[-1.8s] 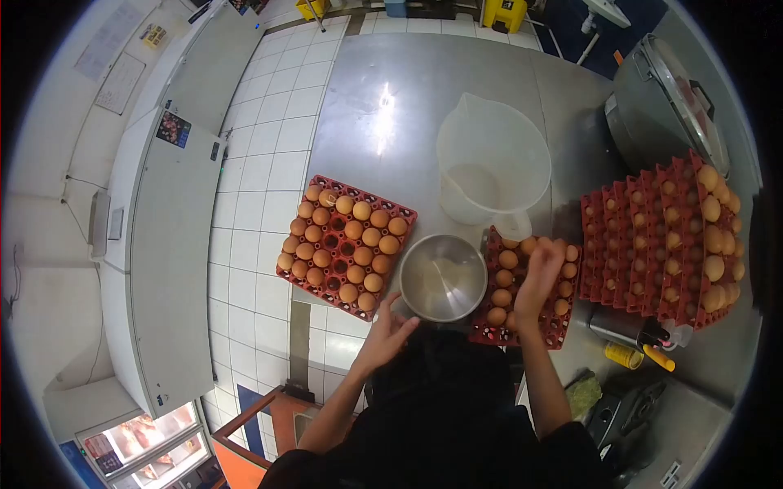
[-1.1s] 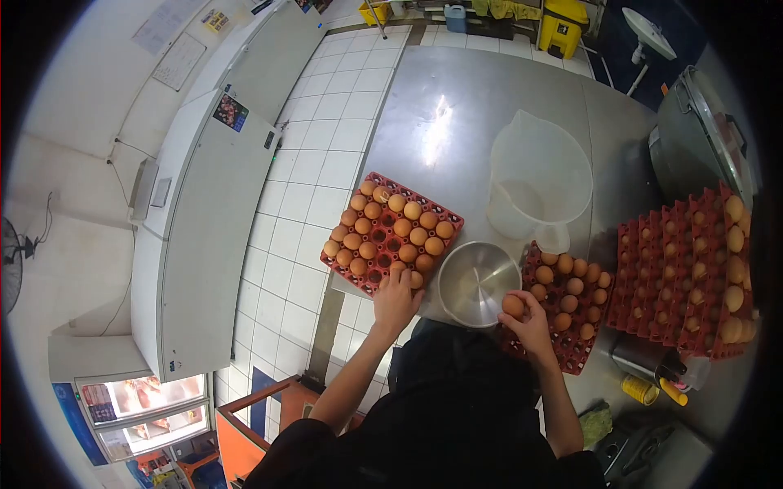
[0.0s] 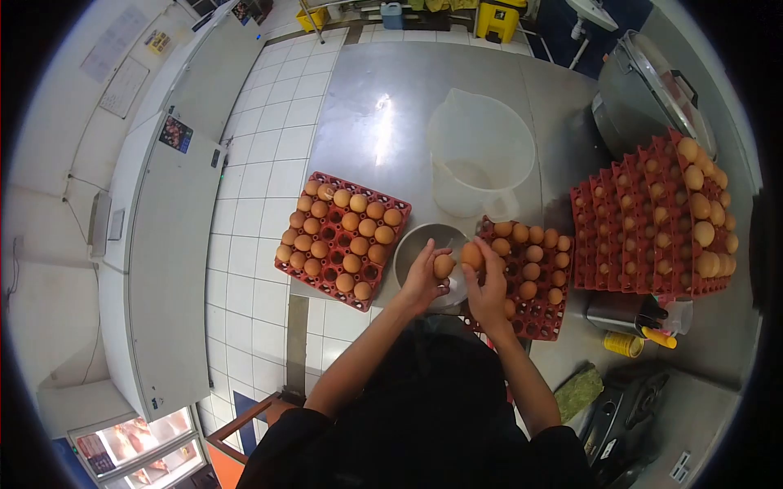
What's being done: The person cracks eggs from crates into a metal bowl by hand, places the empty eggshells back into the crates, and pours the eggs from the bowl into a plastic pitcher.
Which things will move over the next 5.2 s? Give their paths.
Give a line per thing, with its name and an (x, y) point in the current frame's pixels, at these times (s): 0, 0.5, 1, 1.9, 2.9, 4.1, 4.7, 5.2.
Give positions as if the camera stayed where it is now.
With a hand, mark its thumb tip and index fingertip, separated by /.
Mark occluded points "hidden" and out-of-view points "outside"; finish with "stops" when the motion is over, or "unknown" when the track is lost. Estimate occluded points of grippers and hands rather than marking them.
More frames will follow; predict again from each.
brown egg: (471, 256) (467, 262) (465, 274) (460, 271) (466, 288) (466, 258) (459, 262) (458, 278)
brown egg: (443, 265) (435, 262) (447, 264) (442, 260) (342, 248) (338, 239) stops
brown egg: (352, 263) (352, 263) (352, 263) (352, 263) hidden (438, 266) (431, 269) (438, 269)
left hand: (430, 240)/(453, 253) (436, 259)/(438, 251) (441, 275)/(440, 255) (433, 266)/(438, 247) (359, 250)/(336, 237) (419, 249)/(446, 253) (424, 251)/(439, 253) (437, 281)/(435, 259)
right hand: (459, 270)/(473, 241) (464, 262)/(468, 246) (448, 274)/(452, 254) (458, 276)/(448, 252) (445, 295)/(451, 272) (452, 273)/(466, 242) (448, 272)/(456, 247) (440, 278)/(446, 259)

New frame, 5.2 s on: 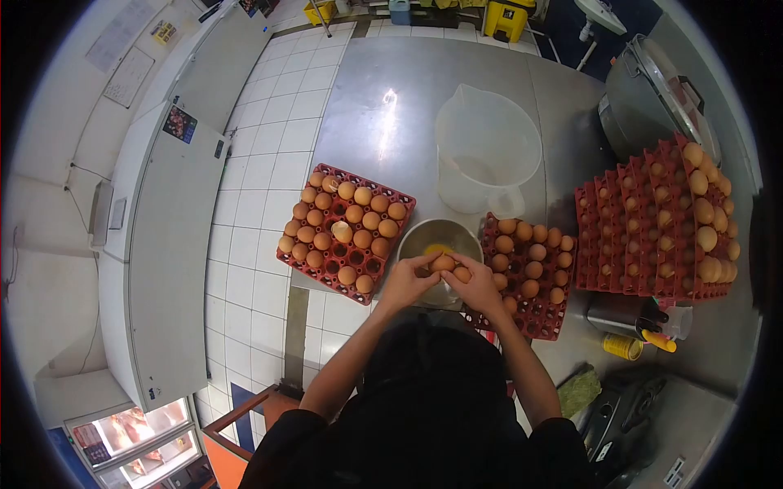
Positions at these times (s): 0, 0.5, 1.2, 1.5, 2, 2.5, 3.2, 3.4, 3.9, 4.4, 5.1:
brown egg: (461, 274) (458, 274) (468, 274) (472, 274) (463, 280) (468, 285) (471, 289) (455, 268) (455, 260) (467, 253) (442, 263)
brown egg: (442, 264) (443, 263) (439, 250) (448, 260) (358, 260) (353, 256) stops
brown egg: (346, 275) (346, 275) (346, 275) (346, 275) (346, 275) (345, 275) (352, 272) (413, 271) (436, 266) (434, 265) (421, 269)
left hand: (440, 276)/(439, 254) (441, 274)/(439, 251) (420, 255)/(421, 234) (437, 258)/(437, 253) (374, 267)/(348, 241) (352, 278)/(337, 270) (358, 279)/(355, 259) (405, 262)/(418, 255) (423, 250)/(445, 251) (425, 249)/(445, 250) (441, 275)/(440, 256)
right hand: (443, 273)/(450, 254) (445, 272)/(448, 251) (474, 271)/(468, 246) (454, 275)/(460, 252) (442, 285)/(447, 260) (448, 289)/(454, 270) (460, 294)/(469, 272) (447, 281)/(453, 259) (447, 271)/(454, 245) (457, 262)/(467, 238) (445, 270)/(446, 258)

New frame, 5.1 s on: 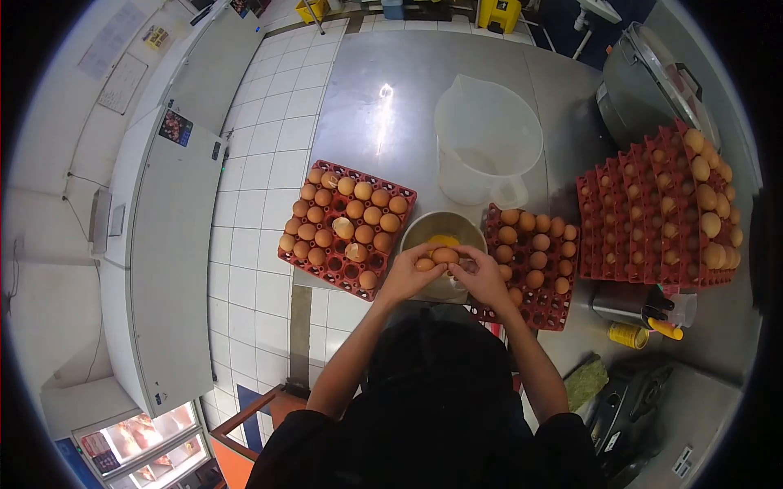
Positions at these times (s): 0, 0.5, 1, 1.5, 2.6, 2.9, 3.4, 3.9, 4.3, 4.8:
brown egg: (445, 256) (443, 254) (444, 251) (445, 261) hidden hidden hidden hidden hidden (350, 270)
brown egg: (425, 263) (425, 264) (417, 259) (426, 281) (344, 269) (405, 261) (405, 258) (417, 254) (428, 244) (412, 266)
brown egg: (367, 280) (367, 280) (367, 280) (367, 280) (395, 286) (455, 283) (437, 267) (439, 258) (447, 249) (439, 251)
left hand: (445, 268)/(443, 249) (441, 260)/(435, 241) (430, 263)/(433, 240) (435, 262)/(442, 270) (348, 255)/(362, 259) (406, 238)/(427, 253) (420, 255)/(435, 248) (433, 268)/(437, 251) (440, 253)/(449, 234) (424, 253)/(437, 253)
right hand: (449, 263)/(450, 251) (447, 263)/(447, 243) (465, 264)/(455, 245) (443, 279)/(446, 249) (382, 292)/(396, 274) (440, 282)/(468, 270) (455, 266)/(447, 260) (437, 268)/(447, 251) (456, 265)/(459, 242) (440, 263)/(441, 241)

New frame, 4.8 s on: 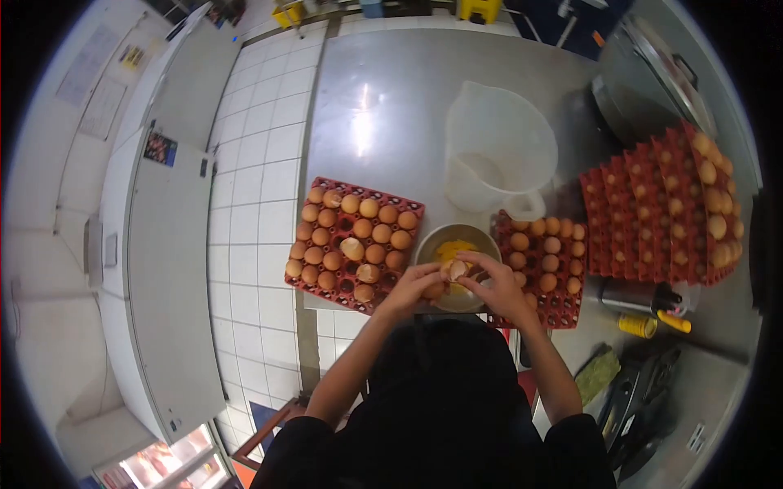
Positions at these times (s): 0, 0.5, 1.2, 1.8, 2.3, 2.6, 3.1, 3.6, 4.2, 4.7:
brown egg: (433, 289) (344, 315) (433, 273) (447, 264) (449, 262) (454, 268) (456, 266) (458, 266) (441, 280) (391, 278)
brown egg: (458, 269) (347, 296) (345, 287) stops
brown egg: (395, 259) (393, 259) (464, 253) (483, 251) (475, 271) (473, 278) (475, 276) (478, 275) (472, 292) (485, 290)
left hand: (444, 273)/(454, 270) (349, 307)/(342, 288) (405, 249)/(440, 253) (429, 240)/(456, 246) (451, 261)/(450, 253) (452, 277)/(452, 257) (458, 278)/(454, 255) (452, 276)/(453, 252) (451, 289)/(448, 273) (385, 268)/(369, 251)
right hand: (461, 282)/(459, 259) (393, 277)/(385, 253) (455, 264)/(453, 237) (471, 264)/(483, 238) (460, 273)/(465, 257) (457, 280)/(460, 260) (460, 277)/(462, 255) (471, 278)/(468, 251) (453, 297)/(452, 265) (467, 296)/(467, 269)

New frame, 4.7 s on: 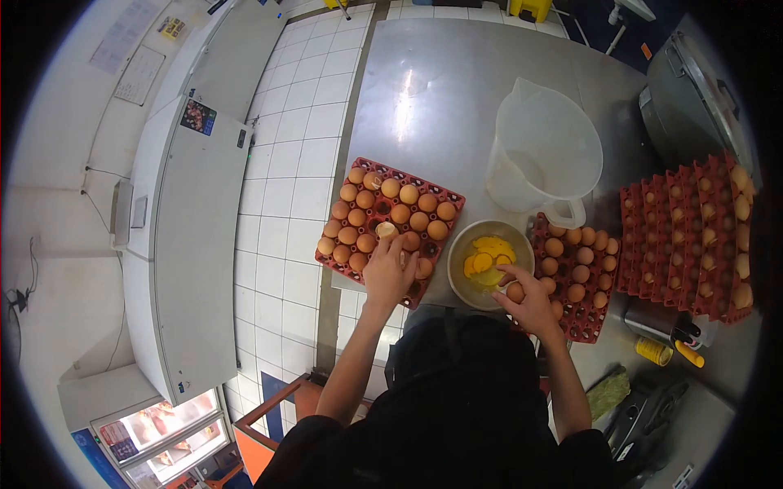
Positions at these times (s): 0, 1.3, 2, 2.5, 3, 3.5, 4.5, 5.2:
brown egg: (515, 292) (527, 265) (513, 273) (514, 262) (505, 286) (520, 284) (516, 258) (512, 278)
brown egg: (410, 241) (497, 256) (493, 262) (503, 254) (446, 258) (435, 252) (411, 241) (411, 241)
brown egg: (437, 230) (437, 230) (437, 230) (437, 230) (437, 230) (438, 227) (489, 262) (489, 266)
left hand: (418, 257)/(405, 238) (485, 234)/(509, 237) (493, 270)/(503, 247) (493, 273)/(511, 237) (460, 262)/(449, 244) (438, 239)/(437, 220) (488, 243)/(502, 249) (489, 278)/(490, 252)
right hand: (497, 296)/(501, 268) (517, 274)/(546, 247) (496, 278)/(501, 248) (520, 275)/(515, 255) (480, 294)/(491, 260) (500, 288)/(510, 261) (504, 270)/(518, 241) (495, 278)/(499, 257)

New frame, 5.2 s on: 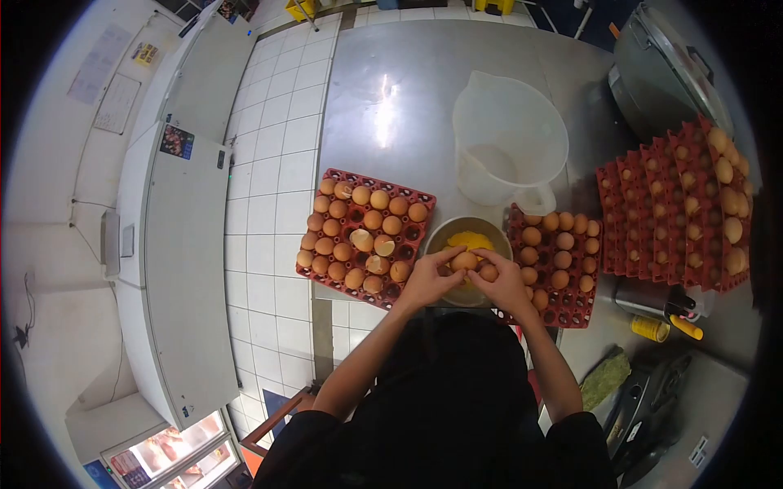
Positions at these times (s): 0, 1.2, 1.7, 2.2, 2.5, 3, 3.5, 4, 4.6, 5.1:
brown egg: (488, 271) (502, 283) (510, 284) (503, 282) (502, 257) (503, 251) (482, 260) (491, 266) (491, 271) (497, 269)
brown egg: (464, 262) (410, 248) (412, 233) stops
brown egg: (391, 225) (391, 225) (392, 223) (385, 217) (453, 255) (459, 259) (466, 260) (463, 259) (469, 263) (473, 261)
left hand: (465, 274)/(464, 248) (422, 257)/(412, 233) (398, 224)/(385, 220) (391, 228)/(377, 206) (445, 246)/(463, 238) (458, 253)/(469, 244) (456, 241)/(477, 244) (464, 259)/(466, 246) (465, 273)/(470, 249) (461, 272)/(470, 249)
right hand: (471, 273)/(473, 252) (480, 287)/(486, 260) (491, 286)/(498, 264) (485, 286)/(496, 264) (486, 276)/(495, 247) (493, 260)/(505, 235) (473, 270)/(493, 239) (475, 267)/(488, 241) (474, 275)/(478, 253) (484, 276)/(483, 252)

